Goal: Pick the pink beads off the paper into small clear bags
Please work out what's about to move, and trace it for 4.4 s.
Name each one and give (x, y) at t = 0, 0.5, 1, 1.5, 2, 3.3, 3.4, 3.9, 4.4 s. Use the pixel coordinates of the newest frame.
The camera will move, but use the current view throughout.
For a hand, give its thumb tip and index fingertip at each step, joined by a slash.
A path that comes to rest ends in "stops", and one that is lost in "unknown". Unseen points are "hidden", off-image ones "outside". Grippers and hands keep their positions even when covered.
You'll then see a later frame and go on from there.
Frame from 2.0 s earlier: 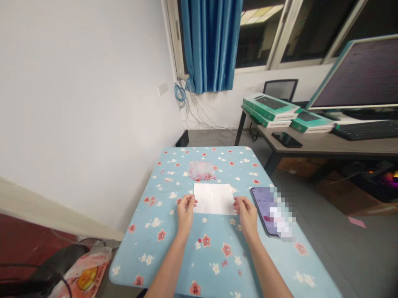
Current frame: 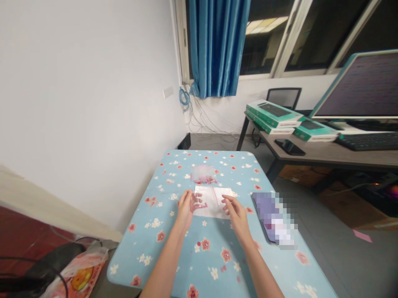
small clear zip bag: (207, 199) (209, 204) (206, 198) (208, 197) (213, 203) (213, 200) (211, 200) (216, 203) (209, 196)
bunch of pink beads: (200, 206) (204, 203) hidden hidden hidden (209, 206) (215, 206) (216, 206) (218, 203)
left hand: (192, 190)/(193, 193) (194, 196)/(191, 194) (209, 206)/(209, 207) (207, 207)/(209, 209) (207, 210)/(209, 209) (206, 209)/(198, 189) (207, 210)/(201, 192) (205, 205)/(209, 201) (193, 194)/(194, 191)
right hand: (225, 200)/(221, 198) (218, 198)/(216, 204) (211, 207)/(208, 207) (212, 207)/(208, 208) (221, 205)/(218, 206) (219, 198)/(215, 196) (220, 198)/(216, 196) (219, 200)/(215, 199) (219, 195)/(219, 201)

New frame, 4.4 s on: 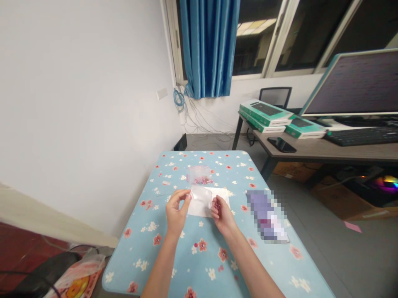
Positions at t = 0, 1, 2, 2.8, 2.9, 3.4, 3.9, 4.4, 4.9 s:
small clear zip bag: (201, 197) (170, 200) stops
small clear zip bag: hidden hidden (197, 181) (208, 196) (207, 198) (210, 207) (210, 209) (208, 212) (207, 214)
left hand: (188, 195)/(189, 192) (168, 196)/(167, 188) (187, 182)/(189, 182) (205, 204)/(203, 209) (208, 206)/(207, 212) (206, 213)/(207, 224) (207, 215)/(208, 225) (207, 216)/(204, 230) (205, 220)/(204, 224)
right hand: (215, 194)/(215, 200) (203, 196)/(205, 198) (209, 188)/(207, 187) (208, 205)/(208, 211) (207, 208)/(209, 215) (207, 217)/(209, 225) (211, 215)/(214, 223) (209, 221)/(212, 232) (217, 211)/(217, 218)

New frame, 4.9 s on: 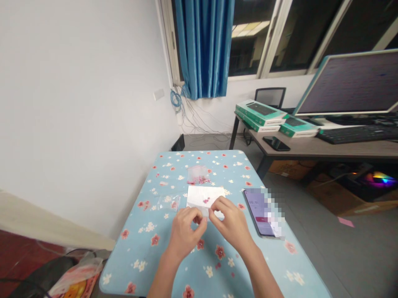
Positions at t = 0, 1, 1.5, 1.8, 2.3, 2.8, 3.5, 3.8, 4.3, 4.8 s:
small clear zip bag: (205, 213) (208, 213) (206, 211) (205, 211) (183, 192) (170, 197) (167, 198) stops
bunch of pink beads: hidden hidden (205, 215) (209, 214) (209, 201) (202, 196) hidden hidden hidden hidden
left hand: (203, 218)/(202, 222) (203, 223)/(204, 198) (197, 217)/(195, 201) (193, 211)/(191, 203) (173, 197)/(169, 190) (161, 198)/(159, 192) (191, 183)/(192, 175) (194, 183)/(195, 177) (194, 181)/(194, 182) (185, 183)/(187, 183)
right hand: (214, 210)/(214, 216) (207, 209)/(199, 204) (208, 208)/(203, 203) (208, 208)/(203, 202) (210, 193)/(209, 204) (200, 196)/(202, 199) (201, 196)/(202, 198) (201, 195)/(203, 198) (204, 191)/(206, 197) (207, 187)/(206, 191)

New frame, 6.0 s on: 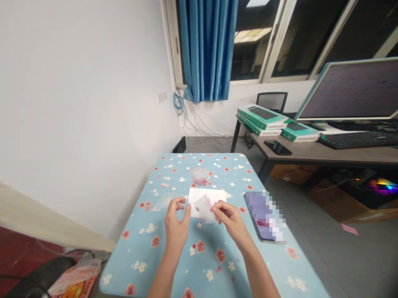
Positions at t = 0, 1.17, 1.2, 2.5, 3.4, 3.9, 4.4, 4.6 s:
small clear zip bag: (205, 208) (205, 209) (206, 208) (208, 214) (203, 208) (174, 196) (171, 198) (172, 199)
bunch of pink beads: (198, 209) hidden hidden (196, 221) (208, 217) (207, 202) (205, 197) hidden
left hand: (191, 204)/(187, 203) (207, 225)/(202, 207) (207, 226)/(200, 205) (193, 224)/(196, 202) (193, 211)/(194, 211) (164, 196)/(159, 194) (163, 198)/(164, 192) (177, 199)/(178, 194)
right hand: (212, 207)/(212, 215) (214, 212)/(212, 217) (213, 212)/(211, 218) (214, 206)/(208, 209) (209, 208)/(209, 210) (208, 193)/(209, 206) (205, 196)/(208, 200) (206, 197)/(207, 200)

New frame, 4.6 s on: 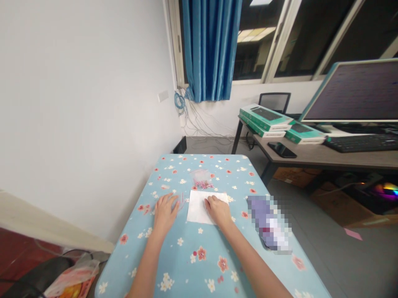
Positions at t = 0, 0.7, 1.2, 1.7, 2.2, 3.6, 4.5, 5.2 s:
small clear zip bag: hidden hidden hidden (201, 177) (201, 203) (206, 229) (204, 224) (204, 224)
left hand: (176, 202)/(178, 197) (188, 191)/(188, 185) (196, 186)/(197, 180) (193, 180)/(193, 180) (190, 202)/(189, 201) (204, 228)/(204, 234) (208, 235)/(203, 206) (205, 231)/(209, 204)
right hand: (207, 200)/(208, 204) (207, 199)/(209, 204) (208, 198)/(209, 203) (210, 197)/(210, 202) (213, 195)/(210, 206) (207, 233)/(210, 243) (211, 223)/(210, 227) (202, 218)/(199, 204)

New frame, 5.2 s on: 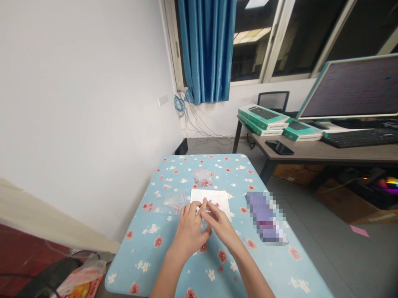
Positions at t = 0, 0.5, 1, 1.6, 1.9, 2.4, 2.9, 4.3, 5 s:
small clear zip bag: (204, 219) (204, 220) (203, 218) (206, 215) (190, 196) (175, 198) stops
small clear zip bag: hidden hidden hidden hidden hidden hidden hidden (203, 178) (201, 204)
bunch of pink beads: hidden hidden (198, 225) (210, 223) (210, 207) (206, 198) (205, 199) hidden hidden
left hand: (205, 225)/(208, 199) (205, 228)/(206, 201) (195, 227)/(198, 200) (195, 223)/(202, 206) (177, 203)/(178, 192) (168, 198)/(164, 195) (170, 192)/(169, 187) (195, 177)/(198, 179) (194, 199)/(190, 197)
right hand: (201, 212)/(199, 200) (202, 207)/(197, 206) (210, 206)/(207, 204) (208, 206)/(209, 208) (214, 195)/(210, 206) (206, 197)/(209, 202) (205, 198)/(207, 201) (211, 193)/(210, 195) (211, 207)/(211, 215)

